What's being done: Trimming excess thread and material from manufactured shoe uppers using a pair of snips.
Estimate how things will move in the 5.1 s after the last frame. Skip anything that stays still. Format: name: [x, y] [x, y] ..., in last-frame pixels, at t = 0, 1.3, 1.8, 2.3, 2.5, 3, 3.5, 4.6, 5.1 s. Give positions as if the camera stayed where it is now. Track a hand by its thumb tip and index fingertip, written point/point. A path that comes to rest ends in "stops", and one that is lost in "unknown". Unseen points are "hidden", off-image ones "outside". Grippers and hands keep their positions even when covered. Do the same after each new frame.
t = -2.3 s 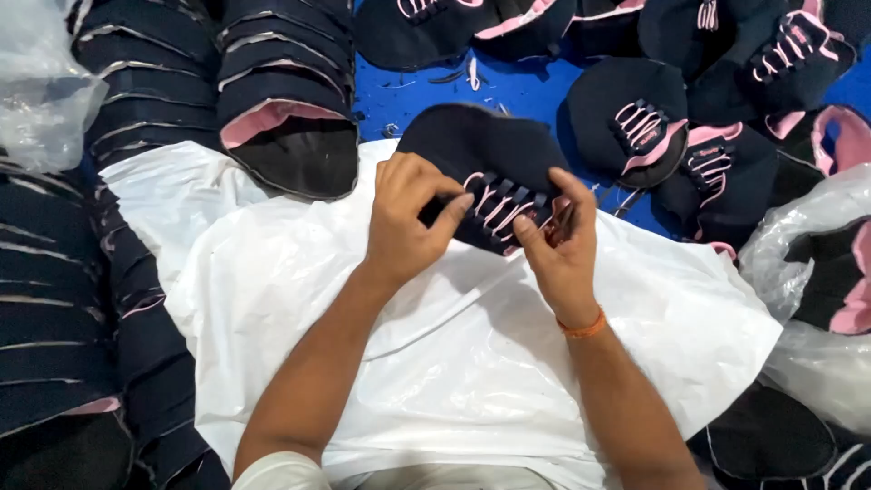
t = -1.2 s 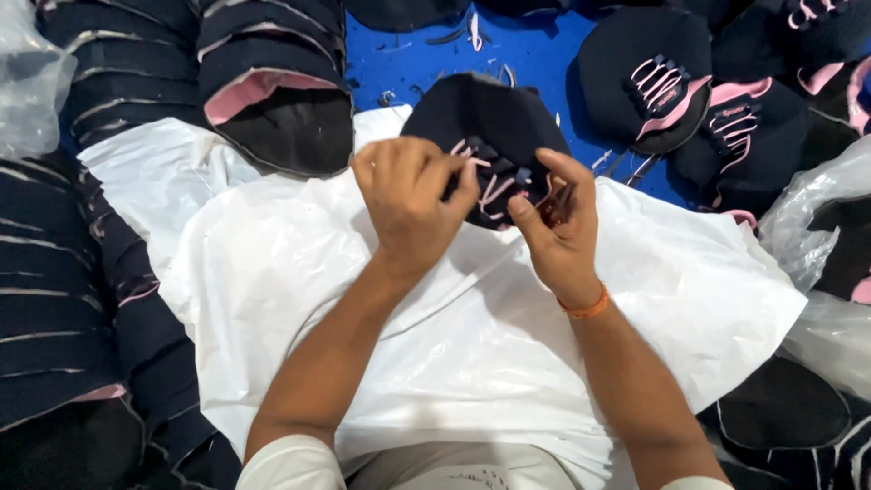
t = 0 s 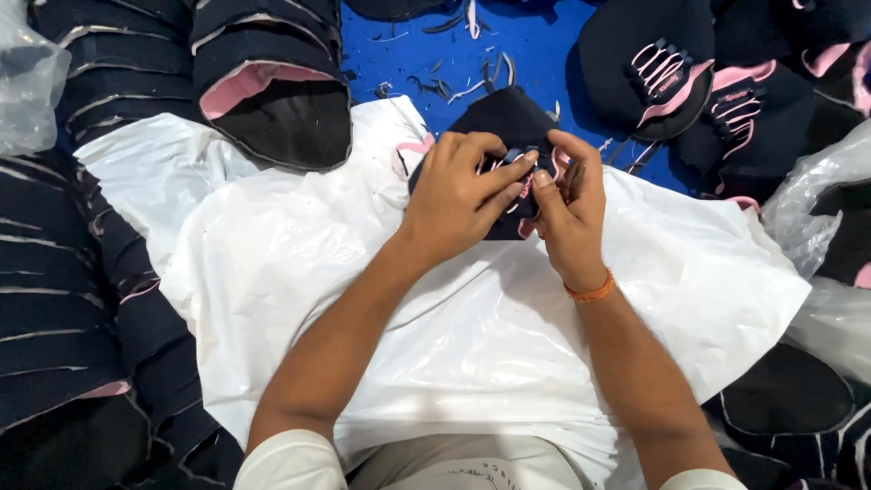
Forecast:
navy shoe upper with pink laces: [501, 152] [519, 128] [475, 142] [495, 206] [501, 252] [496, 209] [497, 198] [501, 120] [506, 123]
red-handled metal snips: [562, 170] [607, 194] [569, 196] [589, 199] [586, 193] [580, 177] [584, 172] [591, 170] [494, 192]
left hand: [516, 188]/[532, 159] [426, 154]/[436, 159] [463, 179]/[461, 163] [470, 220]/[478, 206] [480, 267]/[506, 224] [474, 189]/[486, 184] [470, 184]/[485, 176] [446, 169]/[446, 135] [454, 174]/[449, 133]
right hand: [540, 174]/[551, 136] [561, 174]/[619, 130] [526, 198]/[564, 151] [539, 220]/[535, 176] [530, 251]/[513, 203] [540, 187]/[526, 141] [545, 183]/[533, 136] [570, 182]/[586, 156] [484, 207]/[500, 173]

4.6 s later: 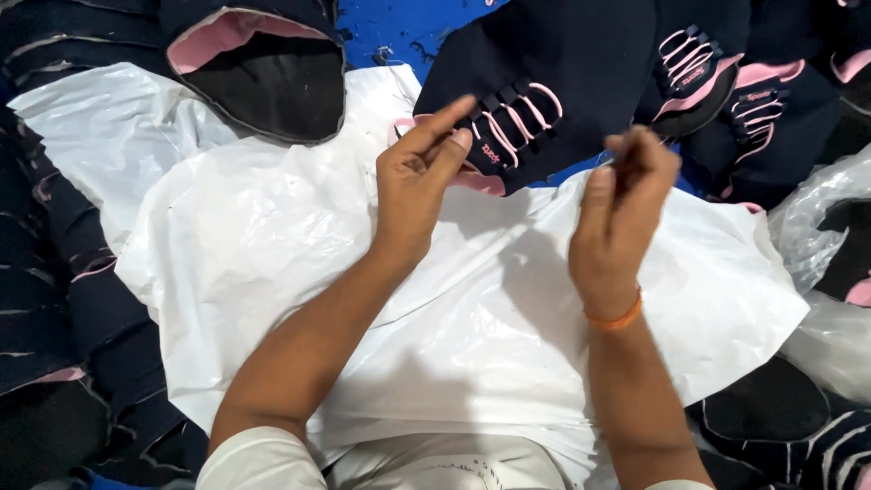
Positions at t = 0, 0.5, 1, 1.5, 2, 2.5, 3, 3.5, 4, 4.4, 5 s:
navy shoe upper with pink laces: [533, 88] [538, 92] [539, 99] [550, 96] [556, 100] [554, 98] [532, 91] [529, 95] [525, 109] [522, 107] [536, 64]
red-handled metal snips: [629, 157] [517, 171] [518, 171] [523, 166] [526, 169] [536, 169] [527, 153] [508, 155] [494, 161] [495, 155] [638, 134]
left hand: [465, 139]/[468, 100] [473, 146]/[473, 98] [477, 151]/[484, 116] [481, 151]/[482, 114] [488, 153]/[492, 117] [492, 156]/[503, 134] [495, 147]/[500, 131] [468, 136]/[464, 136] [474, 145]/[466, 141] [469, 146]/[462, 140] [458, 115]/[438, 90]
right hand: [603, 167]/[626, 140] [504, 186]/[526, 149] [503, 186]/[525, 153] [511, 184]/[530, 150] [514, 184]/[537, 159] [521, 187]/[550, 156] [515, 176]/[537, 151] [499, 176]/[520, 149] [495, 180]/[510, 174] [496, 180]/[510, 169] [587, 135]/[631, 118]

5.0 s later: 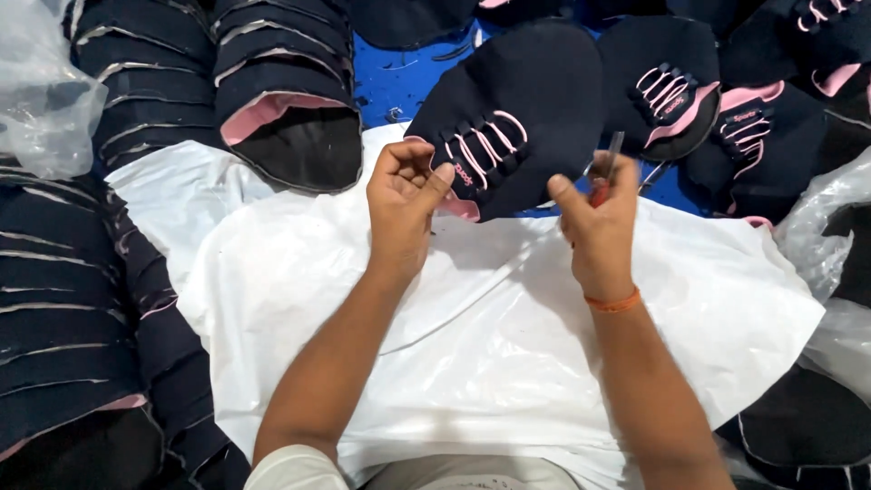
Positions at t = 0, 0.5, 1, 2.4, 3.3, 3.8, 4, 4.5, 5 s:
navy shoe upper with pink laces: [506, 122] [519, 128] [514, 131] [469, 181] [504, 229] [553, 216] [550, 215] [505, 267] [323, 174]
red-handled metal snips: [606, 170] [584, 199] [588, 197] [607, 164] [661, 151] [680, 167] [679, 167] [600, 179] [629, 157]
left hand: [445, 170]/[427, 151] [471, 187]/[464, 141] [473, 197]/[465, 142] [517, 225]/[516, 188] [431, 187]/[426, 140] [440, 193]/[437, 145] [438, 192]/[433, 146] [427, 212]/[462, 152] [272, 137]/[265, 135]
right hand: [560, 175]/[599, 157] [547, 187]/[547, 183] [556, 184]/[552, 177] [564, 181]/[577, 164] [640, 159]/[615, 163] [670, 178]/[627, 190] [666, 173]/[631, 194] [571, 181]/[560, 196] [591, 157]/[588, 160]

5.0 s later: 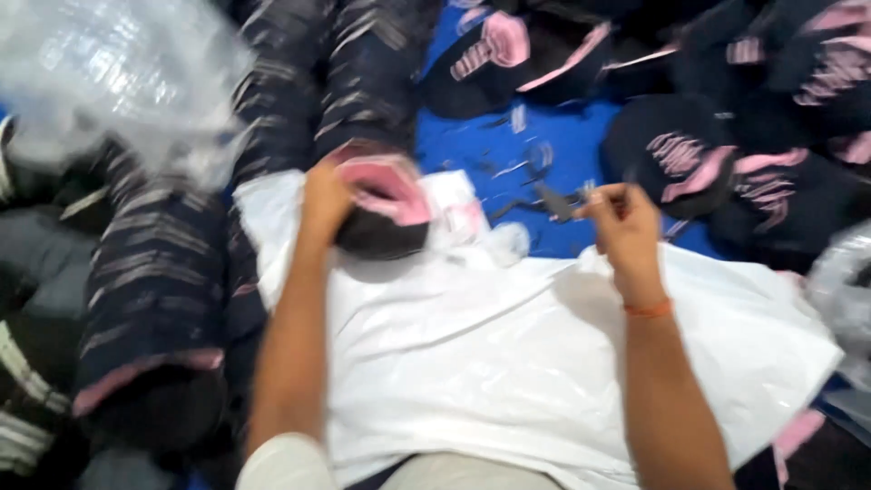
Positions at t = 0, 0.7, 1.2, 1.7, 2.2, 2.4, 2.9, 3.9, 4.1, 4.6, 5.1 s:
navy shoe upper with pink laces: [381, 201] [372, 162] [347, 151] [363, 151] stops
navy shoe upper with pink laces: [476, 68] [476, 68] [476, 68] [476, 68] [475, 42] [474, 49] [591, 135] [536, 203] [536, 210] [532, 204] [540, 206]
red-handled metal snips: [626, 195] [572, 208] [563, 215] [568, 208] [589, 206] [590, 201] [646, 195] [600, 194] [595, 196] [604, 201] [608, 202]
left hand: [349, 176]/[345, 176] [377, 170]/[372, 160] [388, 165]/[377, 126] [474, 160]/[460, 148] [541, 104]/[538, 73] [519, 85]/[528, 76] [523, 211]/[552, 205] [501, 202]/[511, 196] [502, 189]/[506, 191] [492, 170]/[500, 171] [497, 171]/[504, 176]
right hand: [593, 194]/[592, 198] [556, 216]/[566, 213] [549, 221]/[559, 218] [557, 219]/[560, 211] [569, 204]/[572, 197] [570, 201]/[574, 198] [645, 189]/[614, 202] [557, 231]/[552, 192] [552, 225]/[549, 183] [559, 214]/[559, 193] [564, 213]/[563, 192]

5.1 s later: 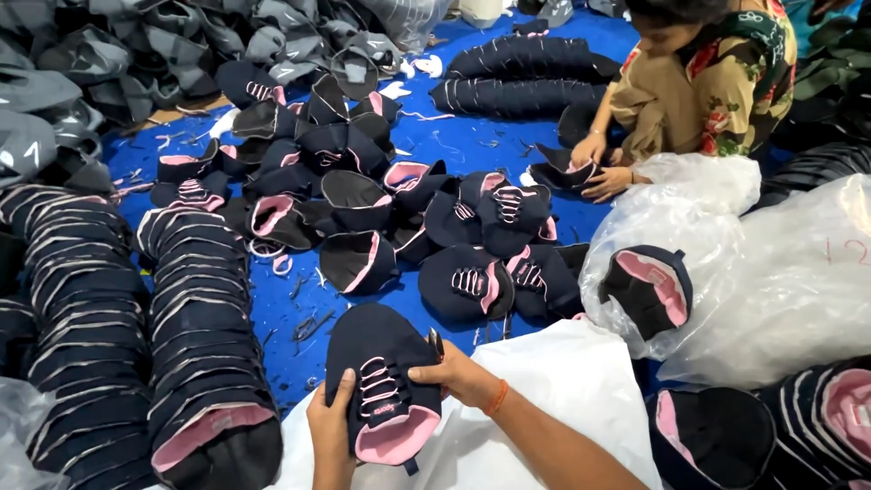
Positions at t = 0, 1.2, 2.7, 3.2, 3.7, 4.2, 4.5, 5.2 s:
navy shoe upper with pink laces: [382, 384] [387, 376] [387, 359] [413, 401] [376, 383] [383, 384] [380, 381] [378, 403]
red-handled metal snips: [435, 346] [440, 332] [450, 321] [470, 336] [453, 358] [463, 350] [460, 353] [445, 372]
left hand: [346, 373]/[356, 372] [368, 405]/[374, 372] [343, 394]/[298, 374] outside [354, 412]/[336, 383] [366, 410]/[355, 390] [368, 412]/[354, 388] [357, 414]/[369, 394]
right hand: [410, 374]/[403, 357] [421, 353]/[404, 336] [426, 330]/[425, 327] [451, 343]/[451, 333] [429, 361]/[432, 358] [438, 354]/[442, 355] [434, 362]/[442, 361] [417, 386]/[414, 373]

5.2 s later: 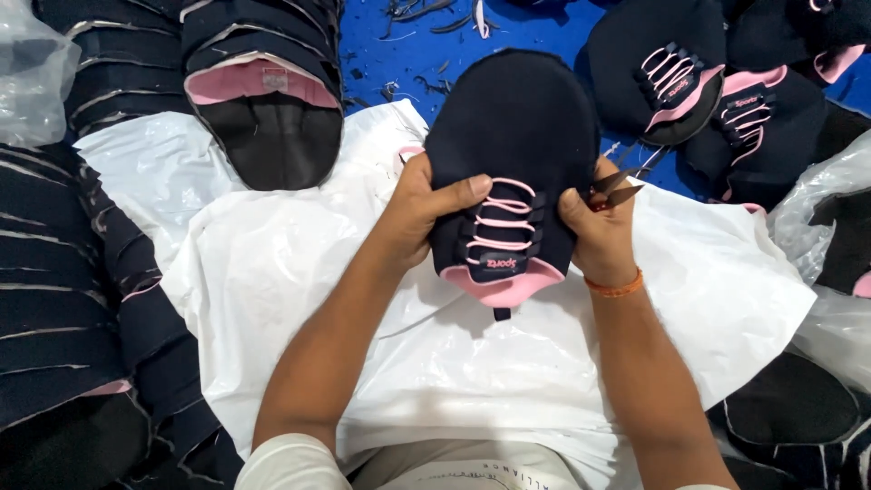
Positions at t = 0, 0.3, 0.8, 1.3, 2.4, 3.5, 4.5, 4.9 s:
navy shoe upper with pink laces: [510, 180] [525, 161] [499, 143] [483, 143] [497, 160] [474, 208] [463, 240] [463, 237]
red-handled metal snips: [611, 192] [637, 155] [602, 155] [596, 154] [628, 147] [574, 145] [494, 171] [509, 175]
left hand: [484, 182]/[497, 156] [478, 202]/[497, 160] [426, 127]/[471, 104] [425, 129]/[454, 112] [416, 107]/[402, 88] [458, 136]/[461, 117] [463, 168]/[478, 152] [466, 193]/[466, 162]
right hand: [564, 187]/[564, 162] [591, 145]/[584, 144] [594, 134]/[565, 145] [568, 146]/[555, 153] [608, 136]/[597, 166] [564, 132]/[550, 163] [491, 180]/[505, 175] [499, 184]/[517, 170]

